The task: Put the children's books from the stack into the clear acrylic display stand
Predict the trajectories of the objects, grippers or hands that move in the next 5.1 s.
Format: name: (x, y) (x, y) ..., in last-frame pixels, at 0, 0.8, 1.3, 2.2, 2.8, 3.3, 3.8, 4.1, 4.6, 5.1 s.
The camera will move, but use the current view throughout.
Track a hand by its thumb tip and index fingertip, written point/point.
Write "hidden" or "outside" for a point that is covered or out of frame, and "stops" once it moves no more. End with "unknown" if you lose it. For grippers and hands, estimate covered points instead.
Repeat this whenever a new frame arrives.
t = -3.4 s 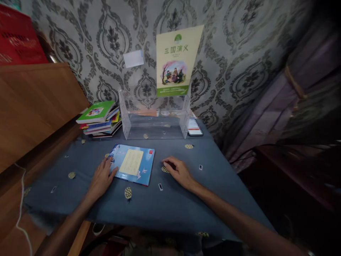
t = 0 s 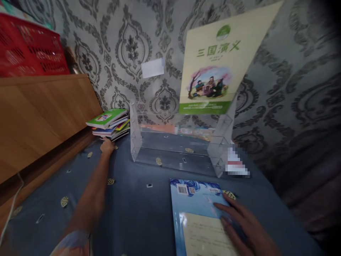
light blue book with cream text panel: (205, 229) (205, 229) (205, 229) (201, 237) (201, 240) (203, 239) (200, 232) (198, 233) stops
left hand: (115, 143)/(108, 139) (123, 170)/(125, 166) (136, 181)/(135, 180) (186, 202)/(190, 189) (185, 200)/(189, 189) (184, 199)/(189, 188) (183, 200)/(188, 188) (186, 202)/(189, 188) (208, 209)/(211, 192) outside/(246, 236)
right hand: (225, 222)/(215, 205) (232, 236)/(220, 221) (228, 225)/(214, 209) (196, 203)/(191, 186) (194, 201)/(191, 185) (192, 202)/(186, 186) (212, 203)/(206, 188) (226, 196)/(213, 182) (233, 193)/(218, 179) (236, 194)/(219, 180)

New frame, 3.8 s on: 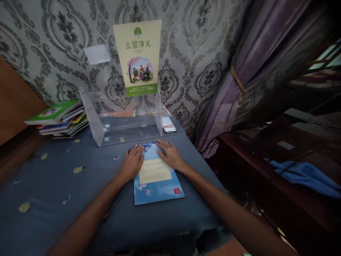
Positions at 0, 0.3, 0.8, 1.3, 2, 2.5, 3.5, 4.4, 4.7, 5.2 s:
left hand: (141, 156)/(144, 149) (143, 156)/(145, 148) (155, 154)/(157, 146) (168, 167)/(172, 158) (178, 198)/(179, 173) (169, 174)/(171, 159) (176, 197)/(174, 171) (175, 184)/(174, 181) (177, 190)/(174, 181) (163, 171)/(162, 167)
right hand: (157, 151)/(155, 144) (163, 143)/(158, 139) (165, 139)/(159, 136) (165, 138)/(160, 136) (167, 139)/(160, 136) (169, 136)/(162, 135) (167, 137)/(162, 136) (168, 137)/(162, 137) (168, 138)/(162, 139) (165, 143)/(161, 145)

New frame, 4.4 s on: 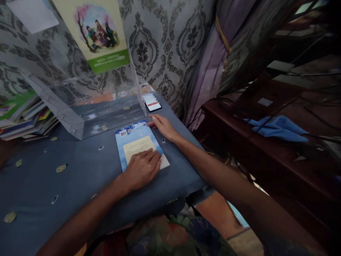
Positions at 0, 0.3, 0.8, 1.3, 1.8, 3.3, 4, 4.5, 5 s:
light blue book with cream text panel: (140, 149) (140, 150) (142, 149) (143, 149) (141, 149) (142, 150) (114, 159) (114, 153) (113, 153)
left hand: (161, 161)/(161, 157) (164, 165)/(162, 158) (150, 151)/(149, 147) (116, 135)/(124, 131) (114, 134)/(122, 131) (116, 136)/(124, 133) (136, 143)/(131, 134) (140, 147)/(137, 141) (138, 143)/(136, 145)
right hand: (150, 115)/(146, 117) (150, 116)/(145, 120) (149, 122)/(145, 125) (134, 143)/(130, 141) (121, 161)/(115, 159) (140, 146)/(137, 139) (118, 192)/(111, 191) (144, 121)/(140, 127) (144, 125)/(139, 130)

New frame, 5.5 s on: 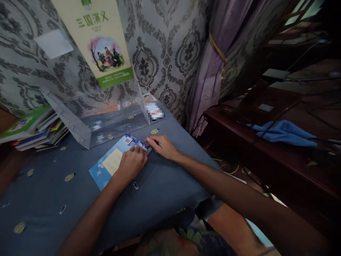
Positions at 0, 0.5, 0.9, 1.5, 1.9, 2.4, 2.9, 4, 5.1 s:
light blue book with cream text panel: (119, 161) (118, 162) (120, 166) (129, 166) (139, 160) (139, 158) (135, 158) (136, 162) (138, 162)
left hand: (145, 153)/(142, 154) (143, 154)/(140, 152) (123, 152)/(124, 145) (131, 151)/(129, 148) (140, 146)/(137, 144) (141, 144)/(138, 140) (142, 171)/(143, 161) (133, 184)/(139, 176) (128, 166)/(128, 159)
right hand: (146, 139)/(145, 146) (145, 146)/(150, 153) (144, 148)/(143, 150) (148, 148)/(150, 150) (156, 144)/(156, 144) (151, 150)/(150, 140) (151, 148)/(149, 138) (150, 174)/(140, 171) (149, 196)/(139, 192)

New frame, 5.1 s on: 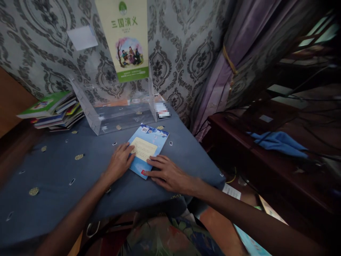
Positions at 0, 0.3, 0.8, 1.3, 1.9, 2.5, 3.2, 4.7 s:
left hand: (134, 153)/(135, 147) (138, 144)/(141, 142) (143, 164)/(143, 153) (146, 163)/(145, 162) (143, 154)/(141, 159) (144, 159)/(142, 162) (133, 153)/(130, 148) (134, 137)/(131, 131)
right hand: (151, 179)/(142, 175) (142, 178)/(131, 173) (154, 166)/(146, 160) (162, 161)/(155, 151) (161, 152)/(158, 153) (162, 154)/(156, 153) (168, 150)/(163, 145) (152, 133)/(151, 128)

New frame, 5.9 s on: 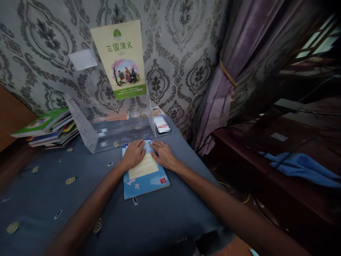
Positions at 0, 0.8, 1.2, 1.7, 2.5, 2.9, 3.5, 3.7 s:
left hand: (144, 149)/(146, 143) (148, 147)/(152, 141) (148, 147)/(153, 142) (149, 150)/(155, 147) (154, 167)/(164, 165) (157, 185)/(169, 182) (162, 196)/(167, 187) (163, 199)/(166, 190)
right hand: (151, 152)/(149, 146) (156, 150)/(152, 134) (156, 150)/(153, 134) (158, 149)/(153, 133) (155, 149)/(151, 135) (154, 151)/(150, 138) (160, 169)/(151, 162) (167, 188)/(156, 179)

